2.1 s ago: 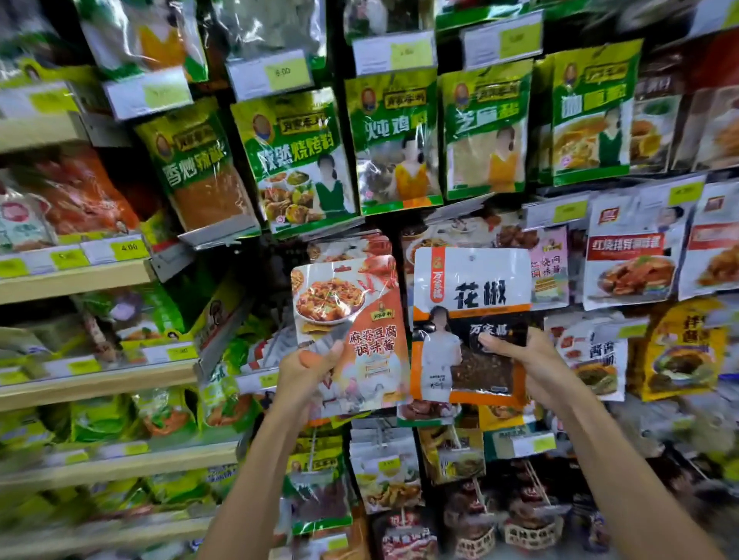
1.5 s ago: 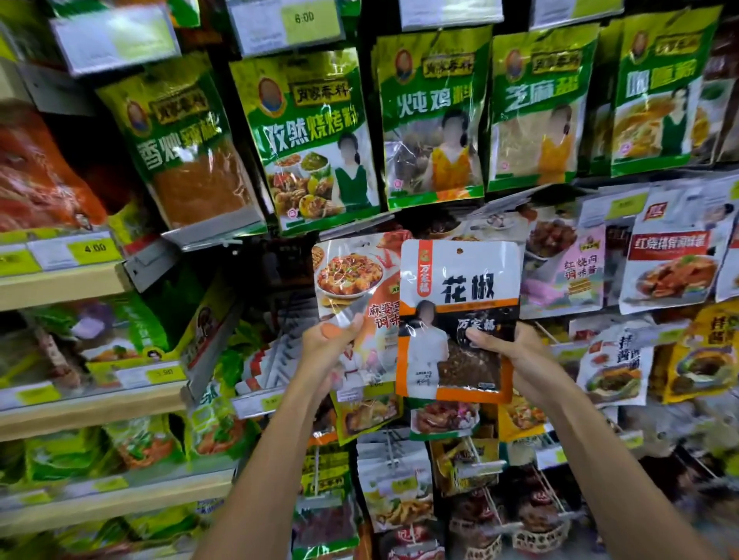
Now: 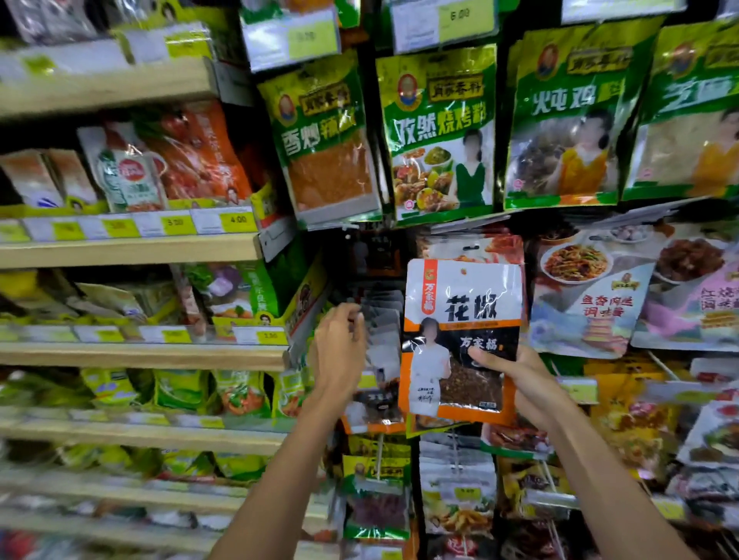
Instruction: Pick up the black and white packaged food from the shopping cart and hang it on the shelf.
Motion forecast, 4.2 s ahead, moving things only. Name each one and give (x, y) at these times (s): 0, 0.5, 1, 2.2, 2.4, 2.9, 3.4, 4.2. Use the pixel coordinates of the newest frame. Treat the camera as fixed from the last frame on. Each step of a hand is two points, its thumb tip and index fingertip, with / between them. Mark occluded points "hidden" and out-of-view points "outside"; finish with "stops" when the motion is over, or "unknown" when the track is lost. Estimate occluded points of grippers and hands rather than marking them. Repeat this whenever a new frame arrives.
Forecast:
black and white peppercorn packet: (461, 341) (370, 322) (362, 300) (379, 265) (369, 263) stops
left hand: (356, 313)/(355, 305) (253, 242)/(246, 225) (254, 246)/(247, 229) (260, 255)/(253, 232) (320, 294)/(321, 277) outside outside outside
right hand: (466, 355)/(463, 340) (363, 333)/(372, 318) (349, 306)/(361, 297) (381, 283)/(395, 283) (392, 329)/(400, 318) outside outside outside

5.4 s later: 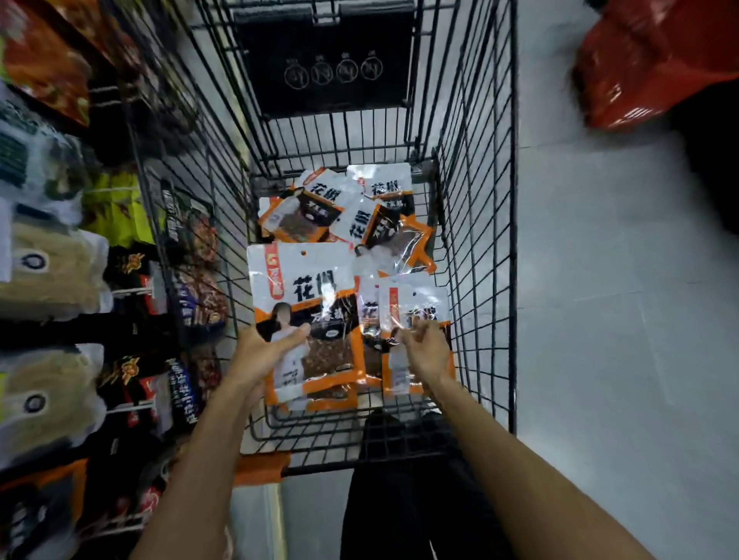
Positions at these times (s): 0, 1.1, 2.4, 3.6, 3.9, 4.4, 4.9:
black and white peppercorn packet: (307, 320) (291, 327) hidden hidden hidden hidden hidden
black and white peppercorn packet: (416, 335) (397, 328) hidden hidden hidden hidden hidden
left hand: (310, 323)/(295, 329) (295, 325)/(268, 329) unknown
right hand: (401, 328)/(410, 327) (390, 340)/(408, 336) unknown

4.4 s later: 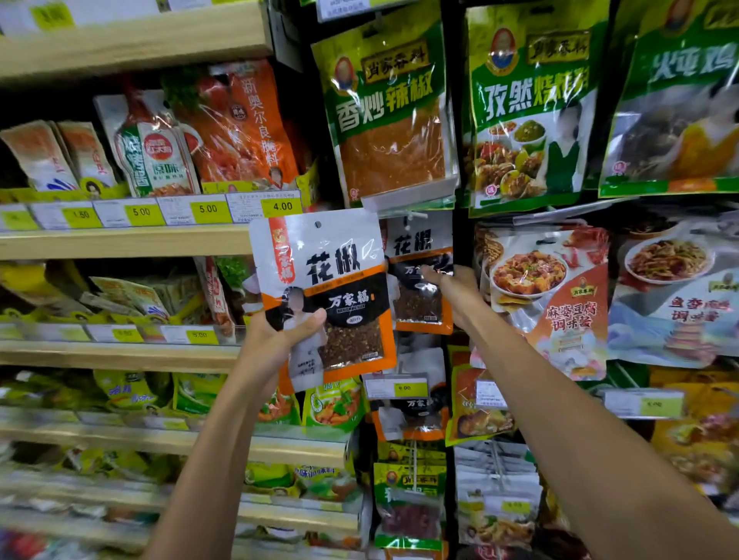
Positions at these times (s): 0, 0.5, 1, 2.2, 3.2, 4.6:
black and white peppercorn packet: (324, 296) (341, 333) (414, 336) (407, 280) (406, 265) (406, 265)
black and white peppercorn packet: (418, 274) (424, 252) (424, 252) hidden hidden hidden
left hand: (326, 316)/(311, 285) (345, 354)/(324, 311) (337, 294)/(333, 294) (302, 237)/(290, 216) (325, 272)/(320, 247) outside
right hand: (419, 266)/(432, 263) (427, 315)/(427, 307) (434, 323)/(433, 323) (420, 262)/(421, 268) (443, 306)/(451, 292) outside

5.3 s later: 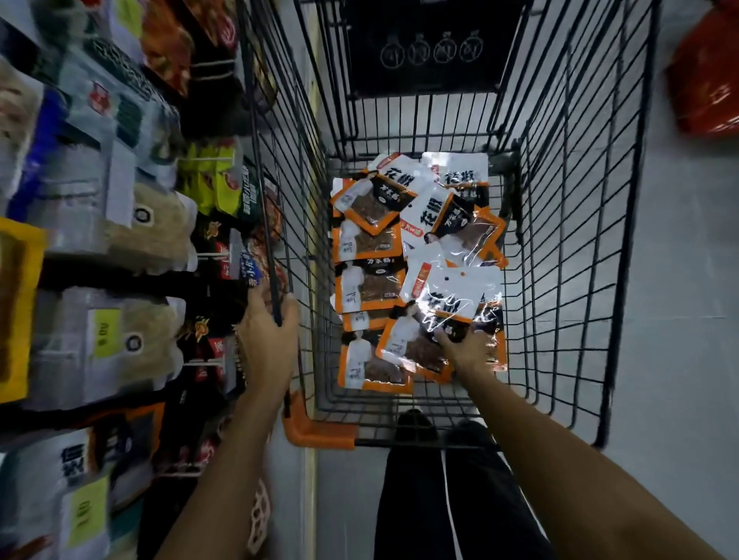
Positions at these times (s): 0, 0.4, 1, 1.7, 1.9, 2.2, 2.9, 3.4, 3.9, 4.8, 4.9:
black and white peppercorn packet: (430, 320) (439, 317) (396, 297) (366, 311) (364, 311) (327, 354) hidden hidden hidden hidden hidden
black and white peppercorn packet: (490, 318) (490, 318) (490, 318) (467, 314) (489, 304) (502, 301) hidden hidden hidden hidden hidden
left hand: (286, 292)/(268, 282) (283, 296)/(285, 297) (389, 296)/(376, 293) (368, 316)/(351, 304) (370, 313)/(344, 304) (335, 364)/(306, 335) unknown
right hand: (432, 331)/(452, 337) (439, 333)/(461, 340) (429, 294)/(414, 303) (470, 321)/(478, 326) (492, 308)/(503, 308) (507, 301)/(506, 295) unknown

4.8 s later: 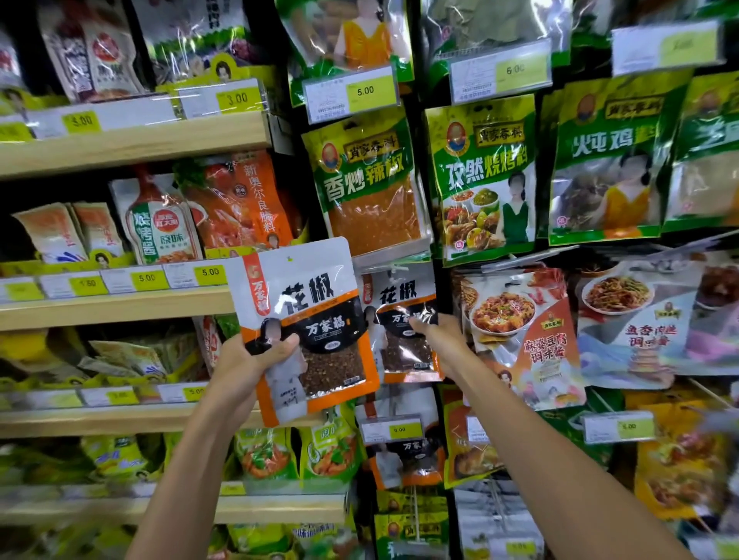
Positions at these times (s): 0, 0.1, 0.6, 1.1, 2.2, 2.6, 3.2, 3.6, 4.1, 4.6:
black and white peppercorn packet: (304, 330) (305, 335) (350, 383) (395, 361) (397, 319) (393, 314) stops
black and white peppercorn packet: (403, 323) (399, 321) (390, 279) (390, 279) hidden hidden hidden hidden hidden hidden
left hand: (298, 340)/(291, 313) (299, 346)/(291, 320) (344, 393)/(339, 369) (277, 297)/(271, 284) (290, 299)/(278, 279) (309, 318)/(302, 292) outside outside outside outside
right hand: (409, 316)/(417, 312) (411, 313)/(421, 307) (388, 365)/(383, 358) (412, 351)/(412, 344) (409, 306)/(419, 310) (434, 342)/(442, 338) outside outside outside outside

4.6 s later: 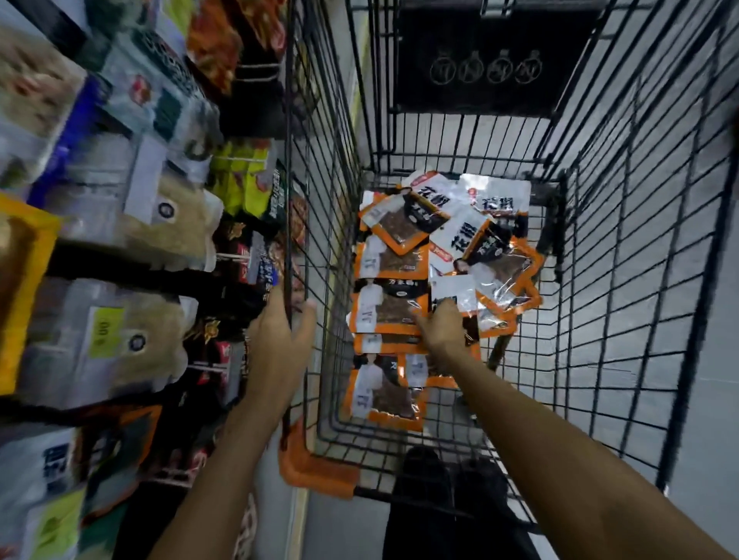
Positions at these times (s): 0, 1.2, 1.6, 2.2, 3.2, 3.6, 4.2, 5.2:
black and white peppercorn packet: (406, 305) (435, 291) (405, 293) (394, 284) hidden hidden hidden hidden
black and white peppercorn packet: (487, 251) (487, 251) (496, 247) (481, 254) (522, 362) hidden hidden hidden
left hand: (308, 299)/(292, 285) (419, 279)/(411, 271) (398, 289)/(391, 280) (388, 277)/(383, 272) unknown
right hand: (410, 309)/(433, 310) (480, 338)/(475, 311) (498, 279)/(498, 279) (486, 265)/(520, 244) unknown

